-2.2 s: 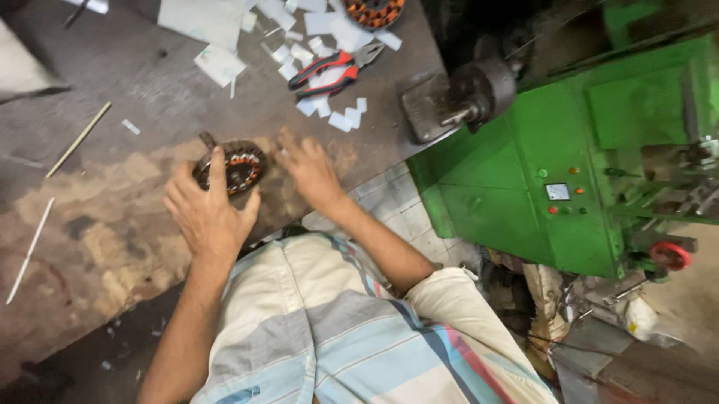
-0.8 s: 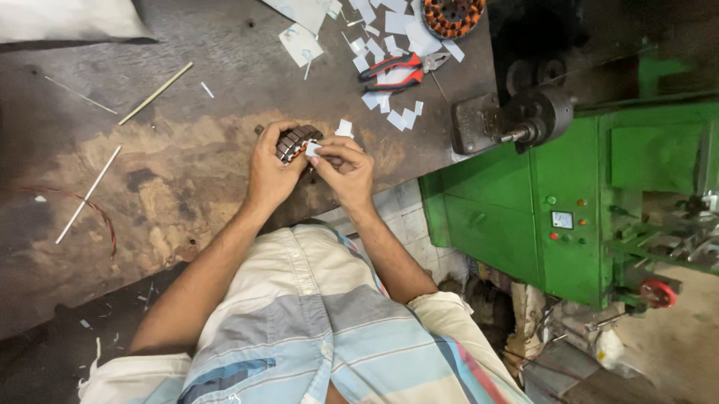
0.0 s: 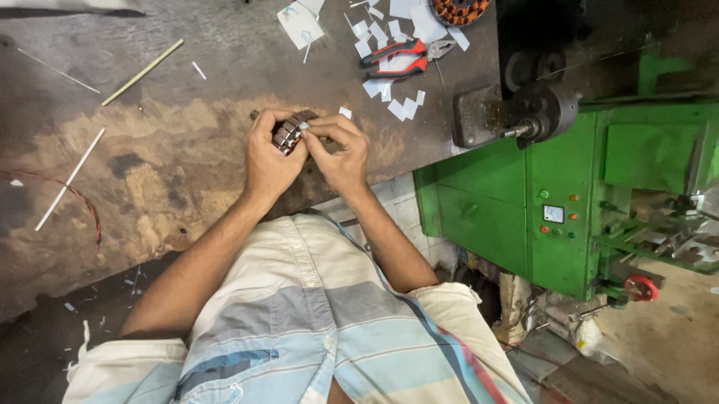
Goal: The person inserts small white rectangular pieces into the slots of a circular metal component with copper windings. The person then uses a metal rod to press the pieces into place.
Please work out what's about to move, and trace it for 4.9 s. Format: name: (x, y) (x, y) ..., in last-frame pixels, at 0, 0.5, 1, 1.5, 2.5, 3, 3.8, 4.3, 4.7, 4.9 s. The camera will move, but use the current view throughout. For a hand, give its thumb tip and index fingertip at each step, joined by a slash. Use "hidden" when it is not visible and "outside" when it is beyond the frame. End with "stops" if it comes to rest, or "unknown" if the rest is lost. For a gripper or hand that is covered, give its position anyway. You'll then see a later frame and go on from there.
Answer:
round metal stator with copper windings: (294, 132) (298, 135) (300, 136) (300, 139) (298, 133) (293, 139) (295, 141) (294, 144) stops
small white paper piece: hidden hidden (373, 130) (359, 186) (310, 127) hidden hidden hidden hidden hidden
small white paper piece: hidden hidden hidden hidden hidden hidden hidden (375, 139) (374, 180) (350, 157)
left hand: (315, 111)/(303, 93) (322, 113)/(304, 99) (317, 108)/(303, 96) (320, 103)/(308, 92) (328, 117)/(324, 85) (324, 119)/(323, 97) (323, 118)/(310, 105) (321, 118)/(310, 107) stops
right hand: (282, 104)/(284, 97) (351, 99)/(352, 82) (344, 165)/(364, 105) (353, 174)/(347, 164) (294, 99)/(298, 97) (289, 109)/(292, 106) (346, 92)/(340, 67) (362, 172)/(368, 113) (369, 165)/(367, 151) (343, 139)/(345, 124)

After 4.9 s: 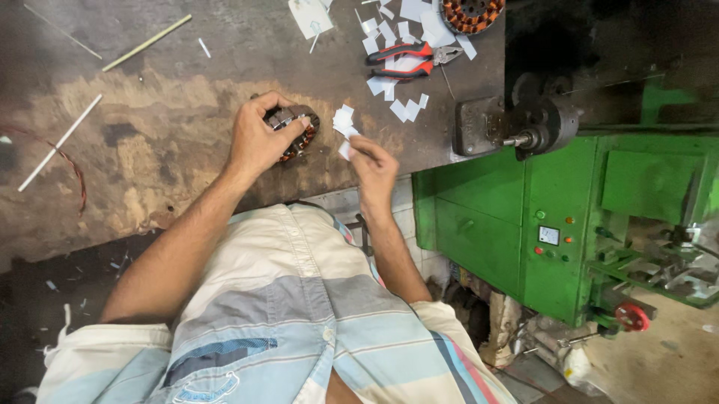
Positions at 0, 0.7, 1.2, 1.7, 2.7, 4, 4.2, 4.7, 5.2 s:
small white paper piece: (346, 149) (298, 114) (297, 119) hidden hidden hidden hidden hidden hidden
small white paper piece: hidden hidden hidden (369, 175) (314, 125) hidden hidden hidden hidden
small white paper piece: hidden hidden hidden hidden hidden (369, 131) (363, 163) (338, 141) (303, 128)
left hand: (326, 105)/(314, 95) (318, 100)/(309, 71) (313, 102)/(302, 90) (312, 110)/(301, 96) (323, 105)/(315, 92) (308, 118)/(296, 101) (307, 113)/(295, 100) (313, 113)/(301, 96) (321, 123)/(316, 72)
right hand: (341, 130)/(344, 115) (284, 77)/(288, 75) (334, 120)/(337, 53) (361, 174)/(356, 156) (305, 104)/(308, 98) (354, 173)/(363, 119) (353, 183)/(354, 151) (330, 131)/(334, 118) (295, 93)/(295, 95)

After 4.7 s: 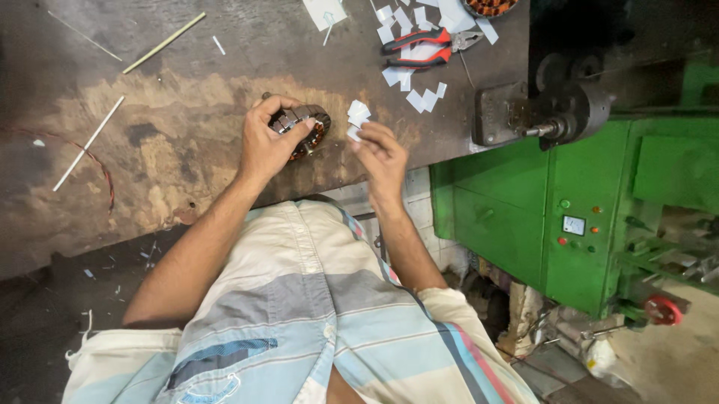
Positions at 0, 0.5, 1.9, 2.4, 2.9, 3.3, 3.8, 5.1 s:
small white paper piece: (354, 134) (319, 121) hidden hidden hidden hidden hidden hidden
small white paper piece: hidden hidden (384, 158) (318, 119) (311, 120) hidden hidden hidden
small white paper piece: hidden hidden hidden hidden hidden (379, 106) (374, 169) hidden
left hand: (329, 105)/(316, 88) (337, 116)/(331, 63) (330, 95)/(318, 83) (331, 111)/(318, 79) (328, 113)/(318, 89) (321, 111)/(311, 97) stops
right hand: (346, 123)/(350, 109) (309, 85)/(310, 88) (383, 142)/(384, 132) (308, 99)/(310, 93) (309, 96)/(310, 83) (359, 143)/(373, 84) (368, 154)/(372, 144) (378, 110)/(377, 84)

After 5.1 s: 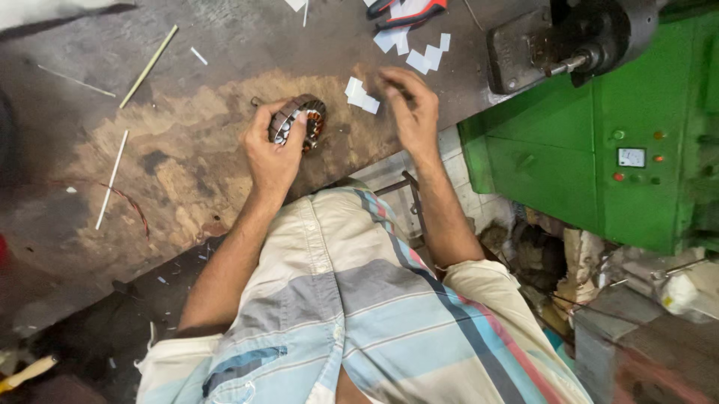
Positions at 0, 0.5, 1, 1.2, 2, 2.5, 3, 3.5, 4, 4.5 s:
small white paper piece: (370, 104) (387, 146) (391, 99) (362, 114) (295, 123) hidden hidden hidden hidden hidden
small white paper piece: hidden hidden (371, 108) (371, 108) (371, 108) (371, 108) (381, 156) (335, 118) (301, 115) (300, 115)
left hand: (311, 94)/(298, 80) (310, 88)/(301, 83) (313, 90)/(303, 79) (314, 97)/(301, 79) (314, 105)/(297, 88) (317, 93)/(302, 80) (320, 92)/(305, 85) (325, 114)/(310, 79) (314, 100)/(301, 69) (316, 91)/(306, 66)
right hand: (374, 79)/(366, 49) (388, 157)/(378, 135) (381, 77)/(377, 49) (344, 94)/(343, 73) (318, 77)/(313, 66) (370, 98)/(371, 82) (378, 163)/(363, 151) (325, 112)/(325, 93) (290, 88)/(295, 90) (269, 93)/(272, 85)

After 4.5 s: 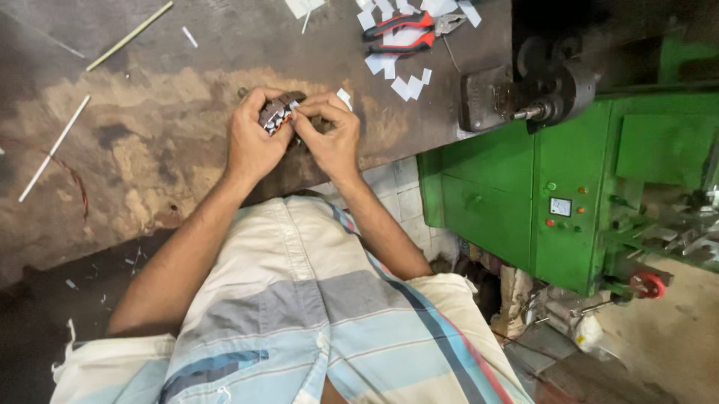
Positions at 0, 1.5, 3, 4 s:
small white paper piece: hidden hidden (377, 145) (287, 108)
left hand: (312, 87)/(306, 61) (320, 97)/(301, 60) (314, 87)/(300, 77) (302, 101)/(295, 75)
right hand: (266, 78)/(271, 70) (295, 98)/(296, 80) (377, 127)/(386, 109) (276, 92)/(279, 86)

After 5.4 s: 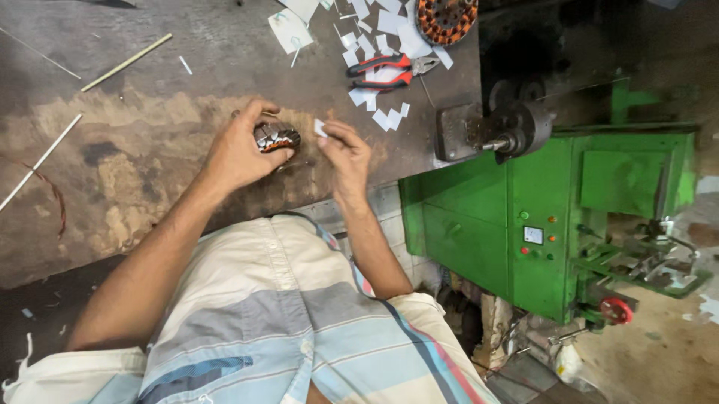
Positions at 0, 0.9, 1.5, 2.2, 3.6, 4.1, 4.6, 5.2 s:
small white paper piece: (320, 128) (273, 132) hidden hidden hidden hidden hidden hidden
small white paper piece: hidden hidden (340, 192) (285, 135) (284, 135) hidden hidden hidden
small white paper piece: hidden hidden hidden hidden hidden (339, 191) (326, 138) (286, 136)
left hand: (307, 131)/(293, 94) (293, 119)/(277, 102) (294, 110)/(282, 98) (301, 121)/(284, 89) (307, 119)/(293, 107) (289, 122)/(275, 108) (291, 117)/(281, 106) (296, 117)/(287, 99)
right hand: (306, 111)/(309, 96) (309, 110)/(313, 71) (330, 191)/(321, 177) (271, 104)/(270, 98) (328, 102)/(327, 53) (330, 186)/(321, 168) (316, 108)/(324, 88) (274, 108)/(272, 104)

